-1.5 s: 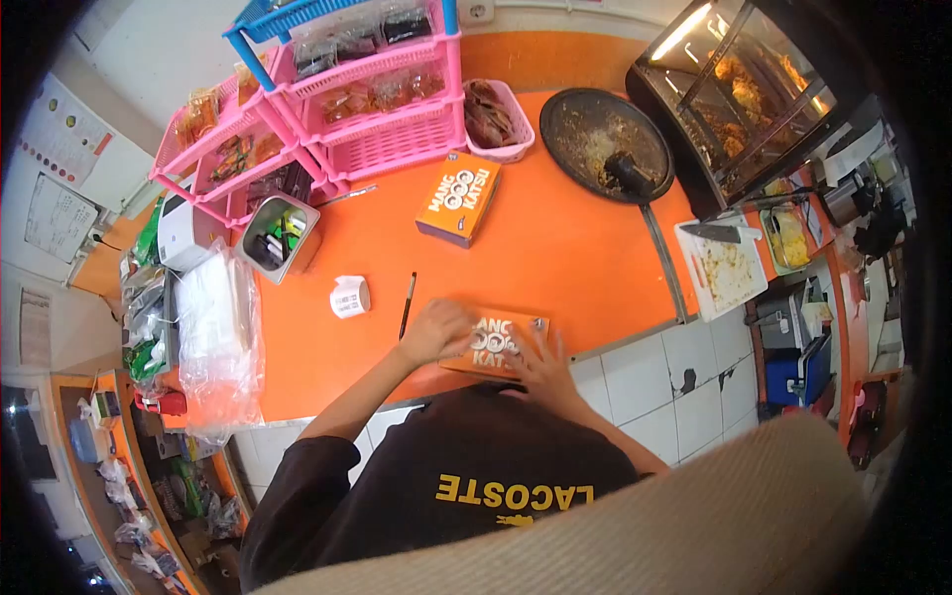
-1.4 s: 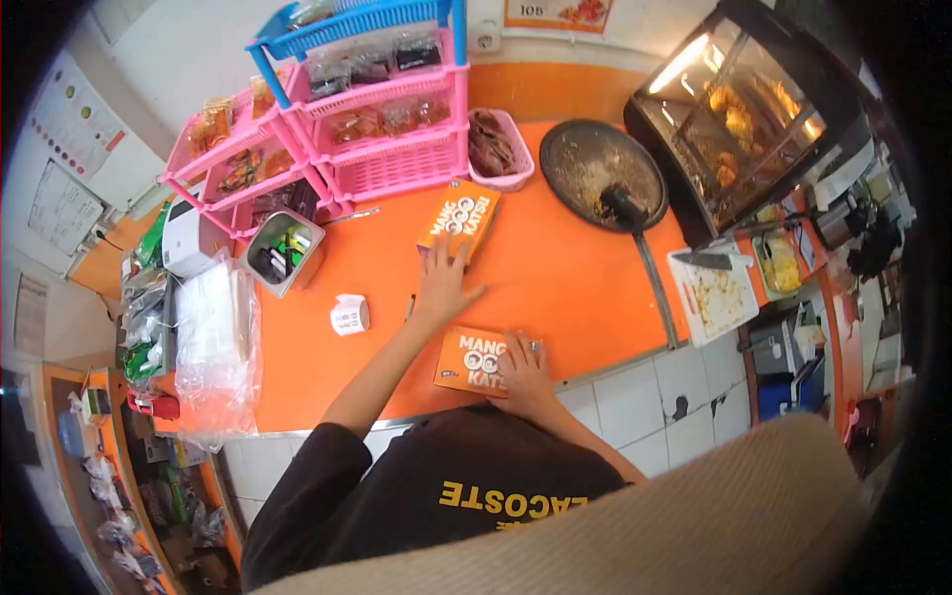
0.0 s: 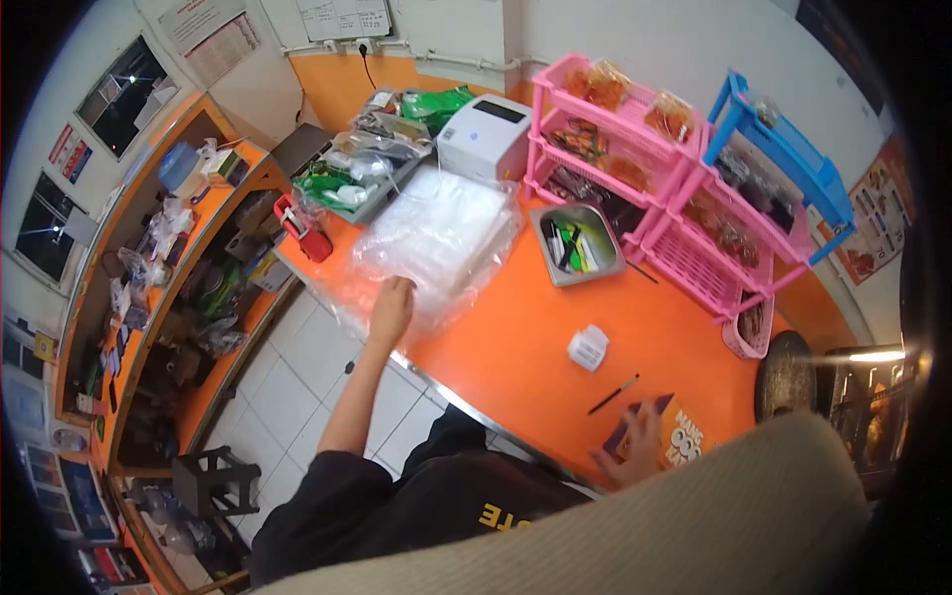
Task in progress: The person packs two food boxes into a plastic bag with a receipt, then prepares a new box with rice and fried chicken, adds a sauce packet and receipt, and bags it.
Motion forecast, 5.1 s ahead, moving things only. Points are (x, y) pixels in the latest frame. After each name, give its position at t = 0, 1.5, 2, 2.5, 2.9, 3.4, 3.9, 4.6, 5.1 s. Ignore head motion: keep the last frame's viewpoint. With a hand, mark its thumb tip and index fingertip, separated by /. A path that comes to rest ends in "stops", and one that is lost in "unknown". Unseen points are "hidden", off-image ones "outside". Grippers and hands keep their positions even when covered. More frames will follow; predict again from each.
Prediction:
clear plastic carrier bag: (424, 260) (360, 270) (353, 268) (373, 303) (377, 256) (382, 228) (284, 307) (324, 264) (358, 272)
left hand: (415, 297)/(418, 288) (309, 241)/(324, 261) (295, 242)/(301, 254) (371, 305)/(371, 306) (332, 250)/(341, 257) (336, 248)/(339, 239) (203, 354)/(224, 350) (294, 230)/(296, 222) (272, 313)/(285, 290)
right hand: (591, 455)/(623, 409) (387, 304)/(390, 282) (396, 312)/(388, 304) (373, 308)/(377, 296) (376, 279)/(383, 274) (435, 218)/(428, 226) (337, 406)/(347, 400) (357, 301)/(351, 286) (493, 205)/(496, 196)

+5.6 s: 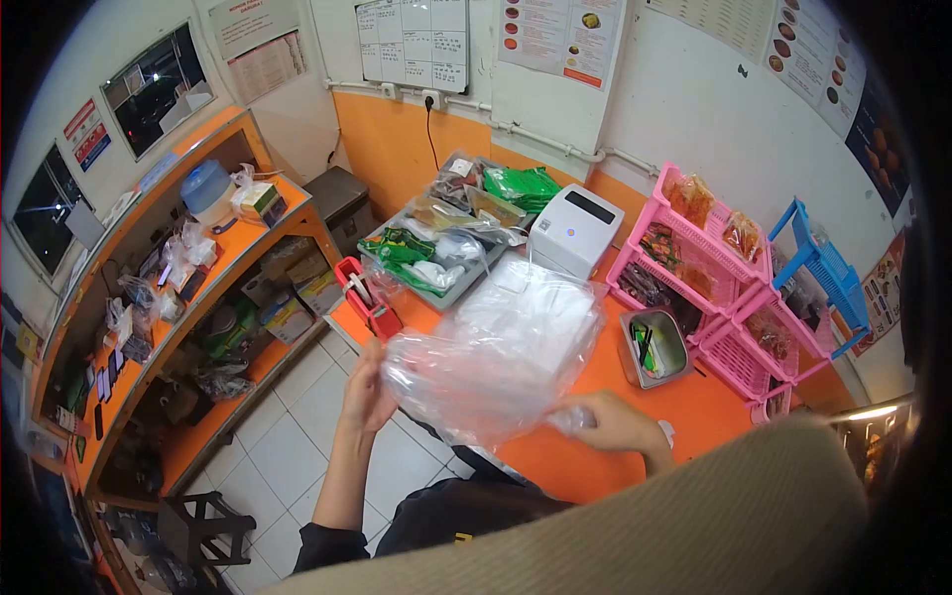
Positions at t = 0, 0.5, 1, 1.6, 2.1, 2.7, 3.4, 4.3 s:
orange Mang Katsu food box: (705, 508) (705, 508) (705, 508) (705, 508) (705, 508) (695, 502) (594, 436) (596, 419)
orange Mang Katsu food box: (727, 505) (727, 505) (717, 502) (561, 456) (579, 448) (592, 444) (592, 444) (594, 453)
clear plastic carrier bag: (473, 387) (592, 407) (575, 458) (602, 463) (585, 445) (603, 449) (585, 434) (625, 426)
left hand: (375, 350)/(393, 349) (524, 401)/(552, 366) (520, 448)/(541, 409) (525, 461)/(546, 420) (522, 457)/(533, 405) (546, 459)/(559, 427) (511, 456)/(525, 392) (571, 397)/(592, 387)
right hand: (573, 431)/(556, 420) (639, 437)/(648, 415) (713, 541)/(738, 488) (563, 490)/(581, 441) (580, 471)/(567, 435) (694, 528)/(715, 481) (603, 464)/(596, 416) (723, 415)/(734, 387)

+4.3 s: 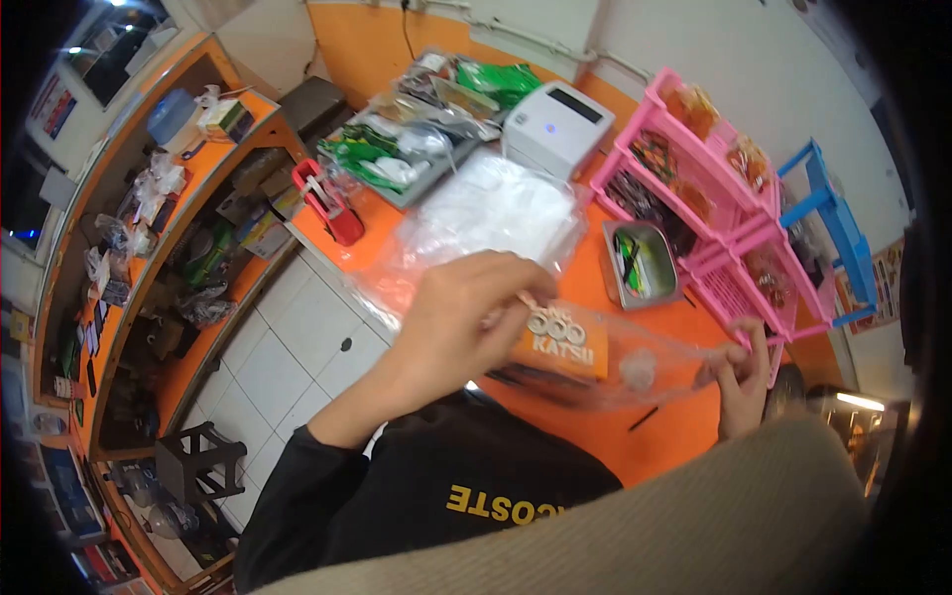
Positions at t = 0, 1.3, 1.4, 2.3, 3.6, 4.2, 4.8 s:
orange Mang Katsu food box: (559, 339) (555, 369) stops
clear plastic carrier bag: (588, 354) (545, 352) (545, 350) (547, 352) (546, 351) (544, 349) (556, 342)
clear plastic glove: hidden hidden hidden hidden hidden (378, 149) (370, 116)
left hand: (511, 308)/(540, 297) (399, 122)/(388, 123) (425, 114)/(424, 122) (397, 172)/(387, 168) (386, 171)/(382, 166) (391, 132)/(376, 141) (356, 99)/(359, 98)
right hand: (713, 360)/(729, 327) (653, 367)/(650, 327) (646, 341)/(648, 300) (601, 341)/(599, 325) (603, 343)/(602, 328) (600, 347)/(600, 331) (616, 314)/(639, 318)

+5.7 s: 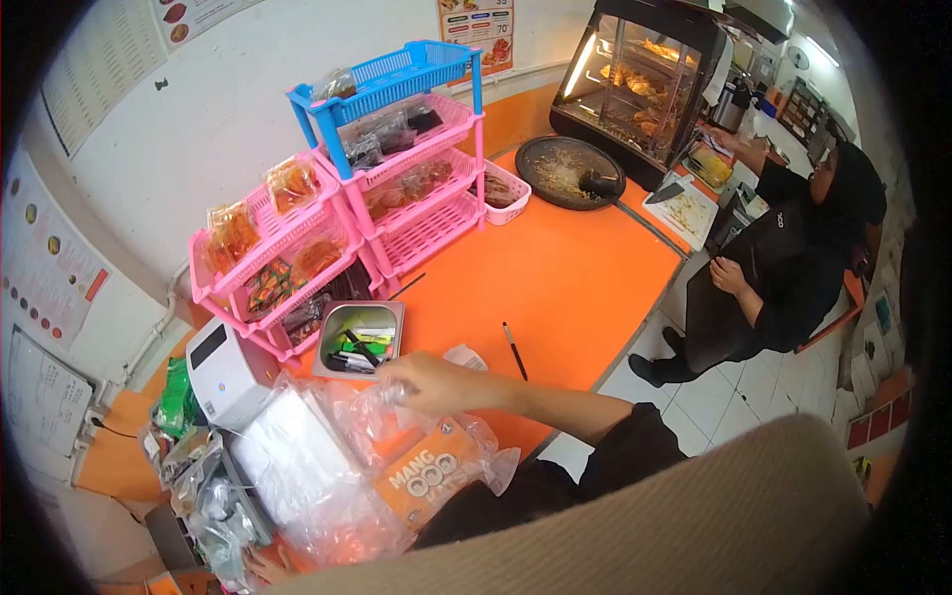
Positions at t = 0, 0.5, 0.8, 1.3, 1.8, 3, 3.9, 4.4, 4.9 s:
clear plastic carrier bag: (437, 469) (437, 469) (437, 469) (408, 488) (383, 498) (356, 592) stops
white paper receipt: (464, 360) (464, 360) (464, 360) (464, 360) (464, 360) (363, 466) (340, 492) (328, 506) (328, 515)
clear plastic glove: (379, 402) (375, 392) (445, 354) hidden hidden hidden hidden hidden hidden
clear plastic glove: hidden (220, 519) (348, 580) (349, 545) (328, 547) hidden hidden hidden hidden
left hand: (272, 548)/(266, 544) (228, 539)/(226, 540) (362, 581)/(326, 541) (337, 532)/(317, 492) (335, 547)/(313, 513) (286, 499)/(302, 468) (273, 518)/(269, 492) (267, 532)/(258, 512) (268, 543)/(256, 528)
right hand: (392, 405)/(378, 387) (387, 406)/(369, 370) (443, 335)/(437, 331) (401, 452)/(391, 448) (409, 444)/(431, 432) (342, 524)/(327, 531) (329, 538)/(310, 511) (361, 557)/(312, 541) (385, 554)/(334, 541)

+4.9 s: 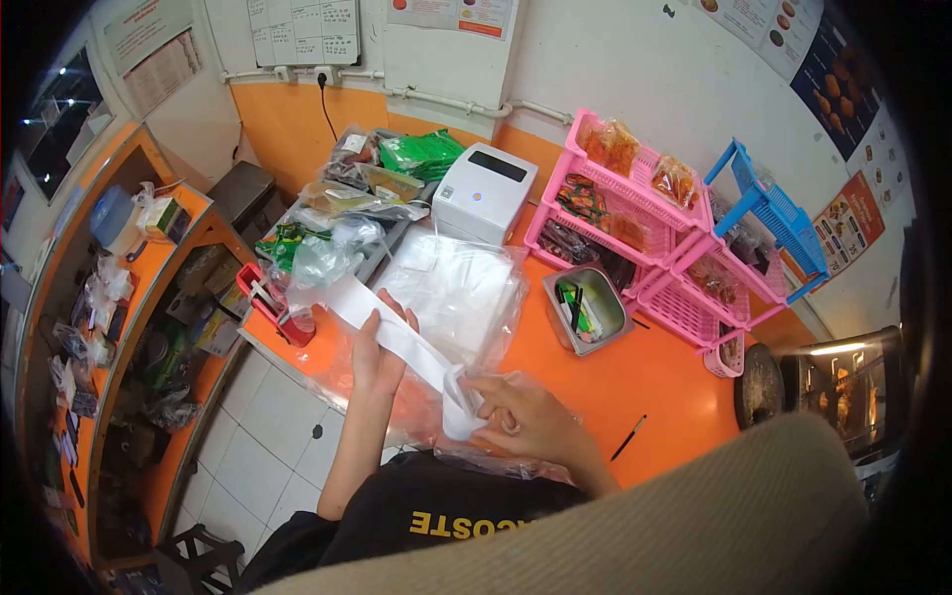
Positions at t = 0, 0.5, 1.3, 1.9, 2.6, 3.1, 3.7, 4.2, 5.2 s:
clear plastic carrier bag: (503, 460) (503, 460) (503, 460) (503, 460) (516, 435) (510, 440) (516, 431) (522, 428) (536, 434)
white paper receipt: (414, 351) (471, 397) (456, 379) (457, 374) (644, 407) (493, 431) (520, 429) (528, 423) (551, 433)
left hand: (375, 311)/(383, 292) (404, 304)/(419, 288) (447, 294)/(459, 278) (414, 300)/(429, 284) (470, 373)/(468, 369) (474, 384)/(471, 377) (460, 375)/(462, 378) (462, 381)/(462, 380) (512, 430)/(520, 424)
right hand: (480, 441)/(471, 390) (539, 431)/(535, 381) (480, 390)/(481, 344) (531, 419)/(517, 398) (671, 415)/(669, 387) (497, 418)/(487, 406) (503, 406)/(523, 400) (513, 414)/(525, 405) (544, 419)/(533, 406)

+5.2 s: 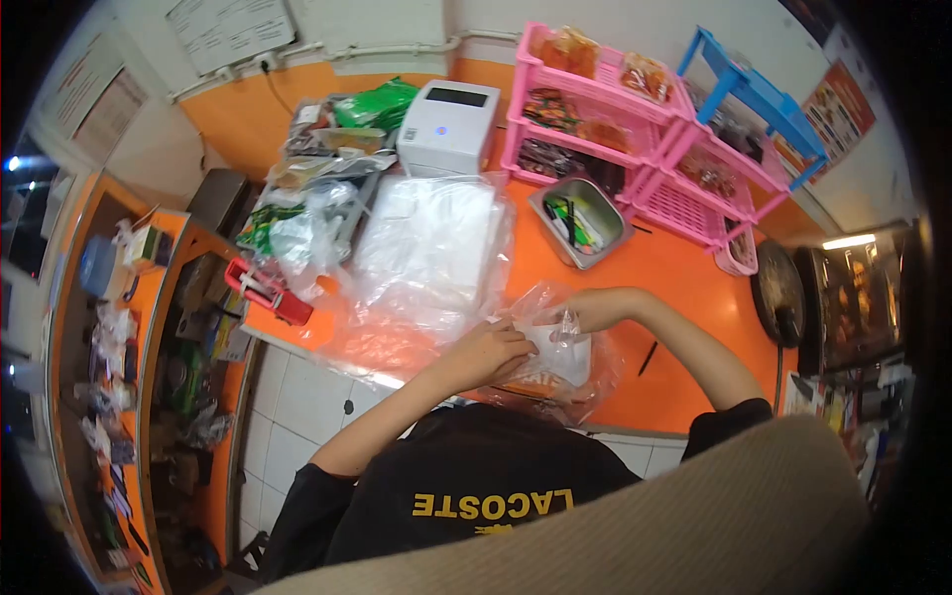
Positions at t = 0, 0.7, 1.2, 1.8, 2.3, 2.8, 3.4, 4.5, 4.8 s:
orange Mang Katsu food box: (543, 375) (543, 375) (543, 375) (543, 375) (543, 375) (542, 343) (545, 336) (565, 336) (565, 336)
clear plastic carrier bag: (550, 360) (581, 360) (559, 337) (543, 352) (546, 361) (550, 336) (551, 332) (536, 327) (542, 331)
white paper receipt: (556, 354) (576, 332) (576, 332) (576, 332) (576, 332) (566, 331) (575, 325) (599, 324) (599, 324)
left hand: (524, 360)/(531, 351) (587, 378)/(595, 359) (568, 348)/(573, 320) (588, 415)/(596, 408) (513, 382)/(530, 316) (526, 326)/(541, 307) (487, 358)/(515, 281) (553, 366)/(572, 315) (568, 342)/(580, 306)
right hand: (555, 343)/(542, 330) (673, 369)/(675, 356) (570, 325)/(567, 311) (548, 352)/(536, 310) (538, 364)/(533, 323) (556, 332)/(551, 313) (574, 331)/(575, 312) (554, 329)/(559, 303) (533, 341)/(546, 314)

